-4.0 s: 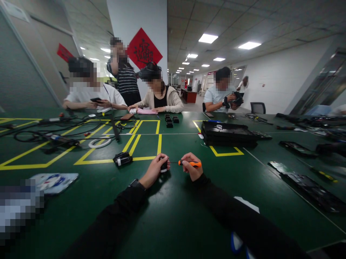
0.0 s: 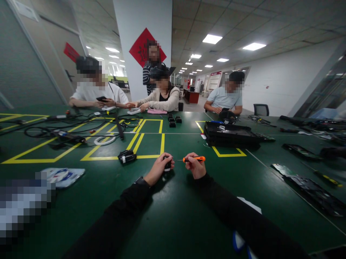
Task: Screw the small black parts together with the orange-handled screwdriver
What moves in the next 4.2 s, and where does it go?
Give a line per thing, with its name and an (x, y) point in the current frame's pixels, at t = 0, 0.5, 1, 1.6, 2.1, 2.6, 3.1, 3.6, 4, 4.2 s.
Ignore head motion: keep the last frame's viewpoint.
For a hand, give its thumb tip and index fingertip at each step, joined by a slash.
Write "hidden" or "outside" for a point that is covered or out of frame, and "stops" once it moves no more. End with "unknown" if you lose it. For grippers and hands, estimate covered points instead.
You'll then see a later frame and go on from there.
orange-handled screwdriver: (192, 159) (193, 161) (191, 164) (193, 163) (191, 162) (191, 163) (192, 165) (190, 168) stops
right hand: (189, 158)/(187, 159) (189, 157)/(186, 161) (186, 162)/(184, 163) (186, 161)/(186, 160) (187, 159)/(184, 159) (187, 161)/(182, 161) (186, 162)/(182, 164) (184, 168)/(181, 170) (183, 166)/(183, 165) (183, 166)/(184, 165)

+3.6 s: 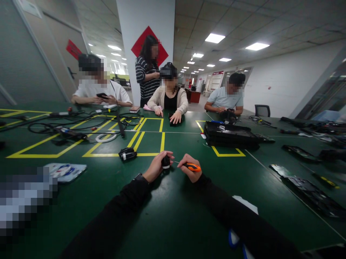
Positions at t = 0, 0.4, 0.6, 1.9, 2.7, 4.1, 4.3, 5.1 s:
left hand: (167, 152)/(173, 153) (167, 153)/(173, 154) (167, 153)/(173, 155) (169, 154)/(171, 157) (166, 154)/(169, 159) (172, 157)/(171, 158) stops
right hand: (183, 166)/(180, 168) (182, 164)/(182, 163) (182, 164)/(183, 163) (182, 163)/(180, 166) (184, 159)/(181, 163) (185, 157)/(182, 160) (183, 158)/(183, 158) (184, 162)/(183, 162)

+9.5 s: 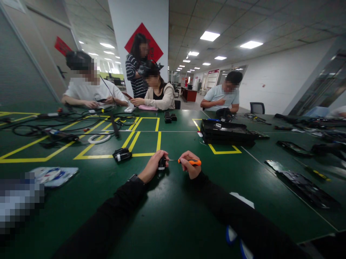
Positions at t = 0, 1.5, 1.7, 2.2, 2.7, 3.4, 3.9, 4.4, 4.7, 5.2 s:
orange-handled screwdriver: (188, 162) (187, 162) (188, 162) (187, 162) (188, 162) (184, 166) (183, 166) (182, 166) (179, 173) (181, 172)
right hand: (182, 159)/(181, 160) (182, 160)/(179, 160) (183, 159)/(180, 160) (182, 159)/(180, 160) (183, 160)/(180, 160) (179, 165)/(177, 163) (176, 166)/(174, 168) (176, 167)/(172, 168) (174, 174)/(171, 170) (175, 173)/(173, 170)

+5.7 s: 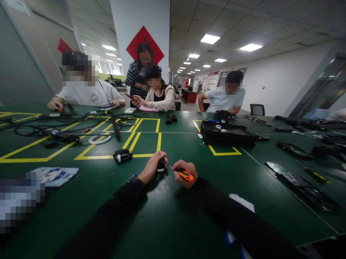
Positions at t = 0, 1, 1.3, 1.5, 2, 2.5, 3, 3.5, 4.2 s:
orange-handled screwdriver: (182, 173) (186, 169) (184, 167) (184, 164) (186, 162) (187, 162) (186, 163) (186, 163) (194, 162)
left hand: (164, 154)/(166, 155) (167, 157)/(166, 154) (166, 154)/(167, 155) (166, 156)/(167, 156) (160, 151)/(167, 155) (159, 150)/(167, 154) (159, 150)/(167, 154) (162, 152)/(167, 154) (175, 164)/(175, 168)
right hand: (176, 174)/(174, 170) (179, 167)/(178, 165) (178, 167)/(176, 165) (178, 164)/(175, 164) (180, 162)/(177, 163) (182, 160)/(181, 160) (181, 160)/(178, 160) (181, 161)/(179, 161) (178, 160)/(179, 161)

